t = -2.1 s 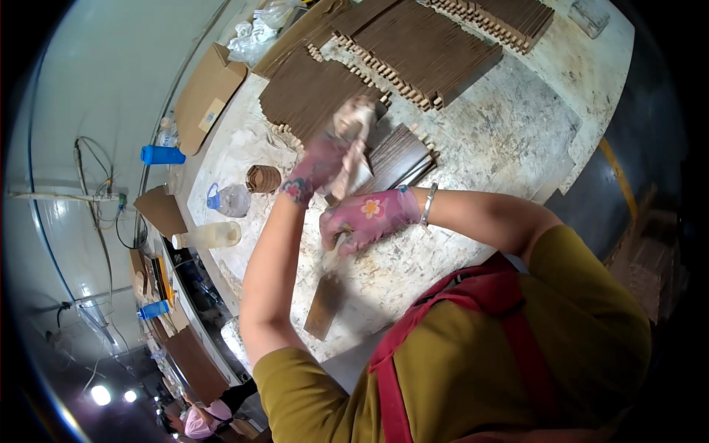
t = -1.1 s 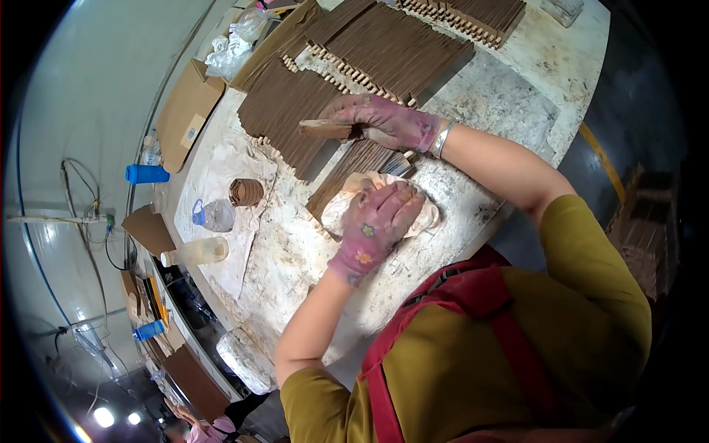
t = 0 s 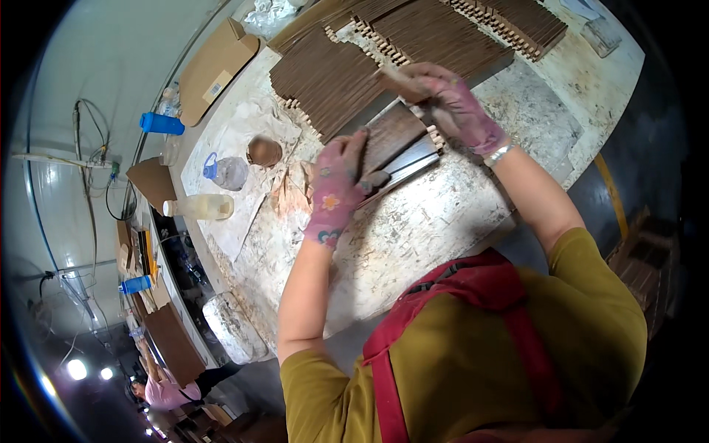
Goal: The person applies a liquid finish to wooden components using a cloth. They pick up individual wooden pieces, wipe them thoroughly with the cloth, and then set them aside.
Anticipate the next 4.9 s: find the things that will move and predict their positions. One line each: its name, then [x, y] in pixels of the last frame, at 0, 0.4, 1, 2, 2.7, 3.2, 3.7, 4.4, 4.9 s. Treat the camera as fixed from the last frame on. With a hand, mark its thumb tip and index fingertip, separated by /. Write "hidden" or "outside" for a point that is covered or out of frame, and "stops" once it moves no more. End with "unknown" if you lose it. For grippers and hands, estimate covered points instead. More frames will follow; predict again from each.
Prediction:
small sanding block: [401, 83] [484, 99] [434, 141] [444, 150] [429, 116] [460, 167] [364, 204] [462, 145] [412, 146]
brown wooden slats with dowels: [382, 138] [268, 237] [272, 290] [309, 287] [303, 293] stops
left hand: [381, 173]/[357, 128] [247, 244]/[283, 220] [270, 290]/[292, 270] [329, 299]/[300, 273] [405, 170]/[389, 131] [408, 164]/[389, 130] [384, 159]/[384, 132] [410, 150]/[398, 114] [409, 153]/[403, 130]
right hand: [422, 83]/[403, 74] [511, 100]/[485, 88] [461, 137]/[436, 124] [462, 155]/[445, 144] [431, 124]/[433, 110] [463, 179]/[464, 159] [381, 212]/[371, 202] [467, 155]/[460, 131] [352, 166]/[342, 158]

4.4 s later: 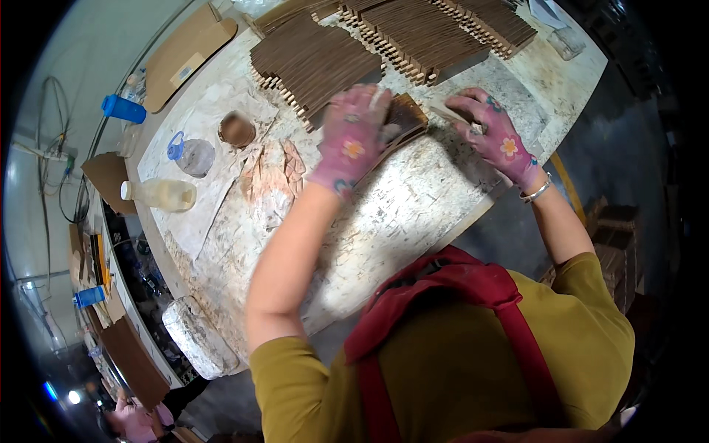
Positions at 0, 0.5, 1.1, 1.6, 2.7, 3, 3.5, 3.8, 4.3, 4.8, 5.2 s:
small sanding block: [452, 117] [407, 115] [345, 117] [462, 85] [436, 136] [453, 127] [400, 93] [418, 118] hidden hidden hidden
brown wooden slats with dowels: [397, 120] [397, 120] [397, 120] [369, 134] [392, 174] [362, 133] [384, 125] stops
left hand: [397, 125]/[386, 90] [389, 135]/[385, 110] [363, 175]/[336, 137] [344, 161]/[341, 137] [399, 194]/[381, 172] [350, 143]/[334, 117] [389, 151]/[365, 106] [388, 150]/[367, 106] [394, 151]/[390, 135] [399, 149]/[400, 122] [403, 148]/[396, 127]
right hand: [457, 126]/[450, 105] [336, 141]/[325, 134] [351, 132]/[345, 111] [470, 91]/[464, 77] [454, 137]/[441, 127] [466, 126]/[453, 121] [400, 96]/[401, 89] [421, 121]/[423, 112] [331, 144]/[325, 133] [407, 92]/[400, 84] [341, 166]/[335, 162]

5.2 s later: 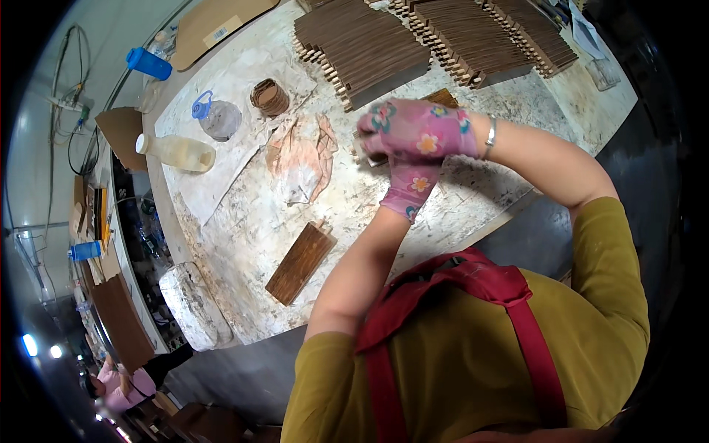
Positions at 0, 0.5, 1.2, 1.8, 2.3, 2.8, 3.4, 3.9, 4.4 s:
small sanding block: hidden [356, 94] [407, 70] [491, 85] [431, 130] [470, 134] [460, 109] [433, 146] [467, 128]
brown wooden slats with dowels: [436, 102] [436, 102] [406, 125] [294, 155] [304, 261] [307, 256] [324, 252] stops
left hand: [437, 144]/[433, 122] [436, 147]/[433, 129] [404, 159]/[381, 112] [300, 198]/[273, 151] [308, 293]/[279, 262] [314, 282]/[280, 249] [430, 148]/[418, 98] [384, 122]/[394, 101] [396, 121]/[394, 111]
right hand: [378, 151]/[371, 146] [370, 102]/[358, 89] [413, 74]/[410, 63] [504, 93]/[494, 78] [450, 137]/[438, 117] [482, 138]/[469, 126] [461, 110]/[463, 99] [439, 167]/[439, 145] [472, 144]/[463, 131]

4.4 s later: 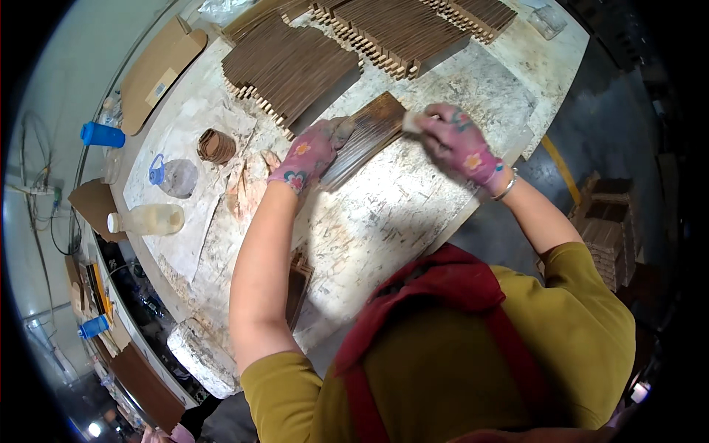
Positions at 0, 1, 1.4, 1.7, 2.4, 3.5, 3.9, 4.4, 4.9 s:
small sanding block: [415, 123] [346, 197] [344, 189] [342, 184] [391, 113] [338, 80] [308, 124] [405, 67] [407, 83]
left hand: [342, 134]/[340, 123] [338, 144]/[348, 122] [342, 139]/[347, 122] [341, 139]/[348, 122] [387, 125]/[378, 98] [390, 153]/[367, 114] [360, 176]/[324, 137] [342, 177]/[337, 132] [359, 155]/[332, 114]
right hand: [424, 138]/[411, 127] [357, 204]/[343, 187] [359, 205]/[345, 185] [361, 196]/[347, 179] [398, 129]/[385, 105] [340, 83]/[338, 78] [311, 126]/[308, 108] [413, 71]/[409, 59] [418, 81]/[407, 78]

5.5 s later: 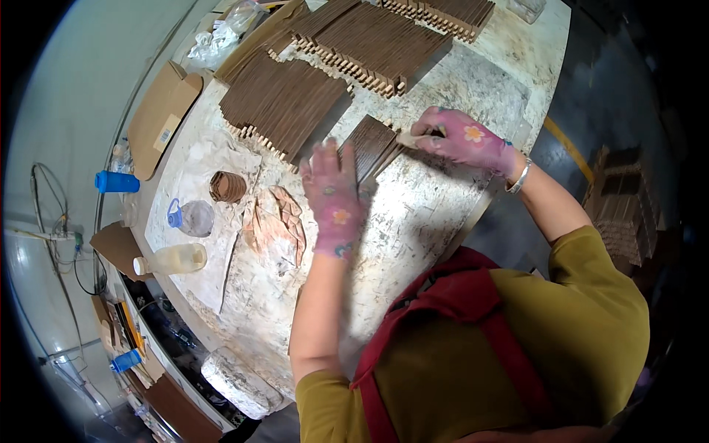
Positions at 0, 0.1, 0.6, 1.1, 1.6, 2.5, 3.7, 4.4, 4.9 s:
small sanding block: [412, 140] [400, 122] [388, 111] [376, 101] [364, 91] [431, 135] [384, 116] [354, 199] [436, 124]
brown wooden slats with dowels: [366, 147] [366, 147] [366, 147] [366, 147] [366, 147] [360, 151] [304, 317] stops
left hand: [369, 174]/[346, 141] [383, 180]/[365, 147] [391, 181]/[377, 160] [401, 185]/[385, 166] [341, 189]/[308, 166] [370, 172]/[347, 135] [366, 180]/[334, 147] [346, 161]/[340, 141] [348, 162]/[341, 136]
right hand: [414, 141]/[414, 131] [406, 134]/[402, 121] [343, 159]/[341, 155] [338, 213]/[334, 200] [368, 101]/[365, 86] [439, 141]/[436, 126] [392, 119]/[388, 108] [369, 210]/[356, 197] [439, 129]/[434, 112]

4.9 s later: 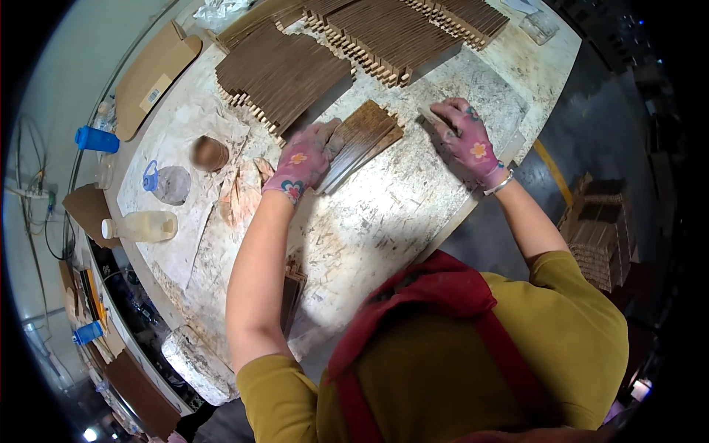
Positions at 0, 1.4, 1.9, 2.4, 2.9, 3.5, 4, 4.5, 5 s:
small sanding block: [433, 119] [347, 80] [406, 91] [399, 95] [408, 130] hidden hidden [369, 68] [404, 80]
brown wooden slats with dowels: [357, 136] [350, 140] [344, 124] [363, 133] [368, 129] [368, 129] [368, 129] [368, 129] [249, 229]
left hand: [337, 145]/[333, 118] [348, 171]/[329, 130] [332, 151]/[316, 124] [354, 170]/[341, 124] [366, 155]/[356, 120] [381, 163]/[378, 146] [393, 172]/[386, 153] [356, 169]/[320, 134] [271, 256]/[237, 222]
right hand: [436, 124]/[433, 107] [353, 85]/[350, 77] [420, 96]/[412, 86] [410, 98]/[403, 94] [412, 134]/[413, 126] [322, 152]/[330, 145] [331, 175]/[321, 172] [374, 72]/[372, 64] [421, 80]/[408, 71]

